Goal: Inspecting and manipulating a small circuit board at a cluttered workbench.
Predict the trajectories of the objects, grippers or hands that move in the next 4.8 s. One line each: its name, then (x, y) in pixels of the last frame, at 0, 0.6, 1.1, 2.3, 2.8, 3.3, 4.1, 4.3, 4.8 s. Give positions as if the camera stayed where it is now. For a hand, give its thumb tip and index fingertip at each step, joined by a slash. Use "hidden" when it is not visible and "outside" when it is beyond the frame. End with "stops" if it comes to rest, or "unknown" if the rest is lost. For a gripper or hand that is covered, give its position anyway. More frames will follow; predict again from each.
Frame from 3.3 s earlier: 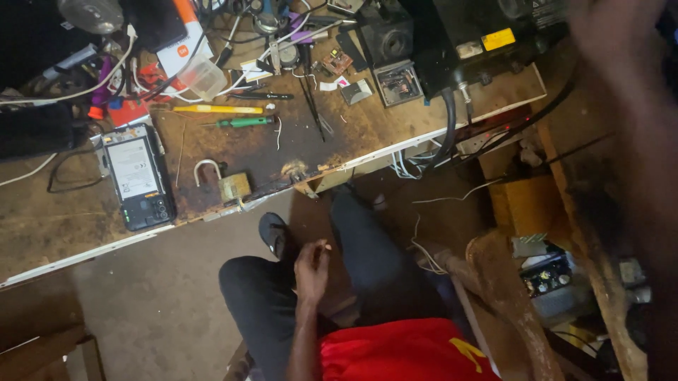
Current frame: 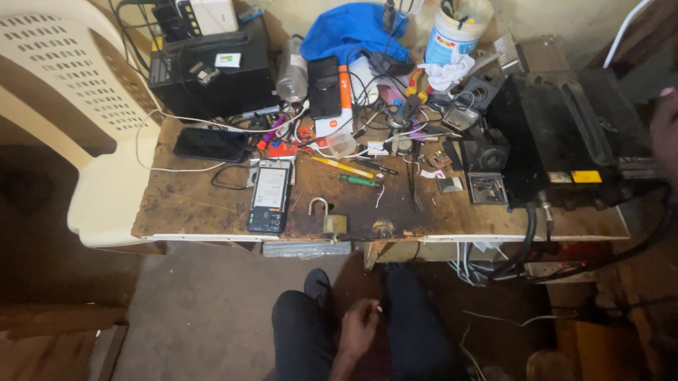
left hand: (374, 309)/(379, 304) (381, 309)/(383, 307) (383, 312)/(385, 310) (382, 316)/(386, 309) (368, 310)/(369, 304) (281, 273)/(287, 270) (235, 246)/(244, 249) (220, 243)/(230, 246) (220, 241)/(231, 243)

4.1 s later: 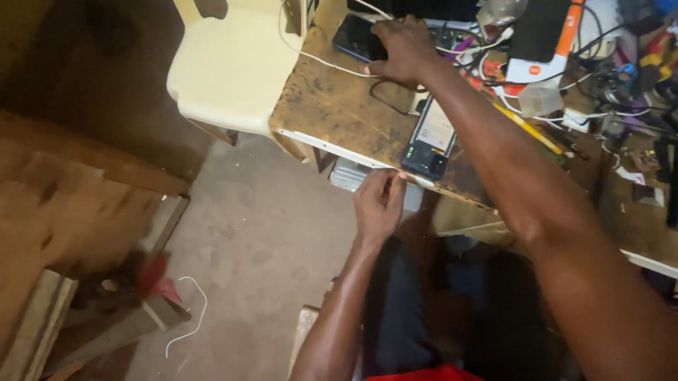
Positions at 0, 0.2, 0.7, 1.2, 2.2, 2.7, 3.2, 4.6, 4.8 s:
left hand: (401, 174)/(401, 179) (384, 164)/(386, 170) (383, 163)/(386, 168) (383, 163)/(384, 164) (391, 169)/(390, 174) (394, 169)/(394, 170) (395, 169)/(394, 173) (398, 168)/(399, 172) (398, 167)/(401, 170)
right hand: (365, 71)/(373, 29) (366, 70)/(370, 25) (364, 68)/(363, 16) (384, 70)/(392, 46) (569, 196)/(567, 217) (570, 192)/(568, 219) (570, 191)/(568, 217) (572, 189)/(569, 210) (575, 189)/(568, 210)

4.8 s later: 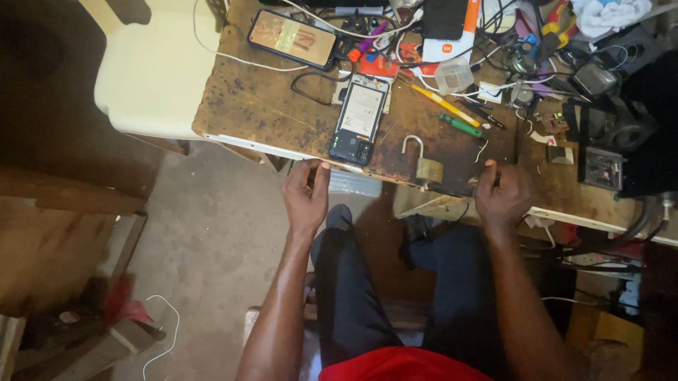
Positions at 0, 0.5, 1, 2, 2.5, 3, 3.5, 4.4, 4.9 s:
left hand: (322, 162)/(326, 164) (319, 160)/(324, 163) (318, 162)/(322, 165) (347, 175)/(347, 176) (346, 176)/(346, 176) (346, 175)/(346, 176) (347, 177)/(348, 175) (352, 181)/(358, 177) (370, 189)/(371, 189)

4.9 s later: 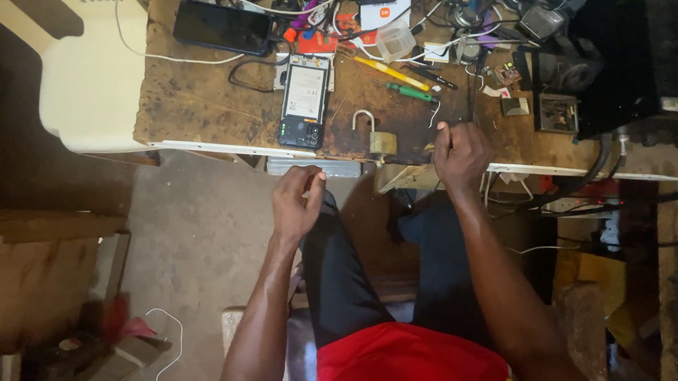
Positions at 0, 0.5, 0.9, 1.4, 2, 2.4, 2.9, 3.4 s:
left hand: (322, 173)/(323, 173) (334, 180)/(333, 175) (340, 183)/(337, 179) (340, 183)/(339, 179) (340, 183)/(338, 179) (339, 183)/(338, 178) (355, 192)/(353, 171) (358, 193)/(351, 165)
right hand: (445, 124)/(450, 146) (444, 124)/(449, 144) (445, 124)/(448, 144) (444, 124)/(449, 144) (444, 124)/(449, 144) (443, 127)/(450, 136) (667, 162)/outside (677, 158)/outside

